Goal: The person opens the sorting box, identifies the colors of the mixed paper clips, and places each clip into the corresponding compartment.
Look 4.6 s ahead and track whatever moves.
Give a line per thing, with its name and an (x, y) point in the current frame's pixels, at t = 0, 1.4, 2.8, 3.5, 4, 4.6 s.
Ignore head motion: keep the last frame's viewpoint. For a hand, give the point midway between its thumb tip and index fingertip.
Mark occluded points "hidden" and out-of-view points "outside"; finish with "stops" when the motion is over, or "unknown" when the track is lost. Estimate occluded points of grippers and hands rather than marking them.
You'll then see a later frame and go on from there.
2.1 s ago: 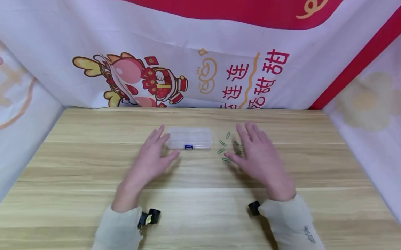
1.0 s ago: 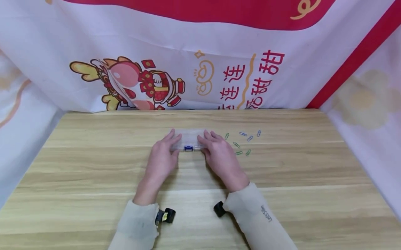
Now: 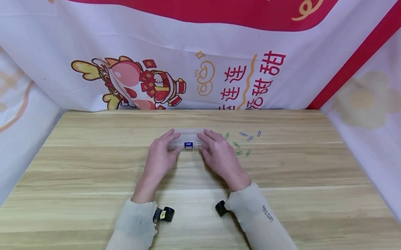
right hand: (196, 141) (193, 143) (189, 145) (190, 145) (193, 147) (194, 151)

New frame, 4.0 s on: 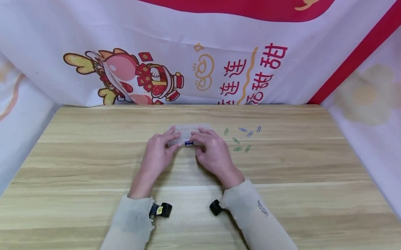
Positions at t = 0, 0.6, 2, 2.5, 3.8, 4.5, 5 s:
right hand: (191, 144) (193, 148) (196, 140) (197, 141) (209, 115) (208, 119) (239, 137)

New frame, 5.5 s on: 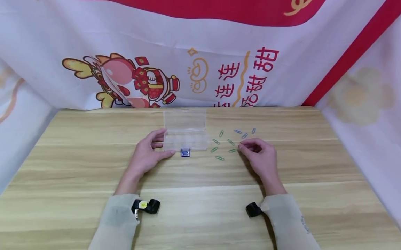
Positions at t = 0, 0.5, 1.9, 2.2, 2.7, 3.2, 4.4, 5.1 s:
green paper clip: (232, 150) (232, 150) (230, 143) (227, 142) (205, 133) (201, 136) hidden (200, 139)
right hand: (237, 144) (232, 148) (232, 146) (227, 142) (207, 133) (202, 133) unknown

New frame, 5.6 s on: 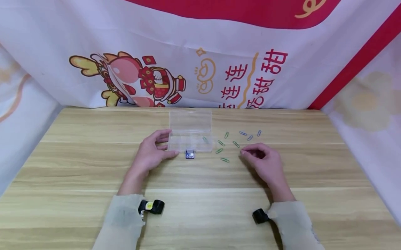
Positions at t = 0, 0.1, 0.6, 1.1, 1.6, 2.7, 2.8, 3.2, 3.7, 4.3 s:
green paper clip: (225, 160) (225, 160) (226, 158) (227, 158) (226, 160) (208, 134) (208, 135) (206, 137) stops
right hand: (238, 151) (232, 154) (226, 157) (226, 158) (227, 159) (209, 134) (208, 134) (207, 134) (213, 135) (250, 145)

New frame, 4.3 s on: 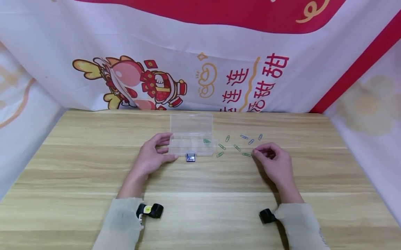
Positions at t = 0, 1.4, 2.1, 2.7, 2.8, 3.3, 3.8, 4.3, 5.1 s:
green paper clip: (246, 154) (246, 154) (250, 140) (243, 138) (240, 137) (229, 136) (216, 135) (213, 133) (209, 134)
right hand: (251, 149) (247, 152) (250, 140) (243, 138) (241, 137) (229, 135) (218, 134) (214, 133) (210, 134)

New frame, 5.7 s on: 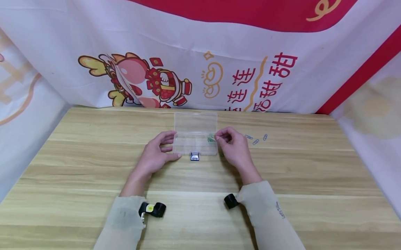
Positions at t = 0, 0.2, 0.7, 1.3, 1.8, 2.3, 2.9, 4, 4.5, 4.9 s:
green paper clip: (241, 148) (241, 148) (241, 148) (241, 148) (241, 148) (240, 149) (240, 149) (246, 138) (246, 135) (239, 135)
right hand: (213, 136) (213, 136) (213, 136) (240, 142) (240, 148) (241, 149) (240, 149) (245, 138) (245, 134) (239, 134)

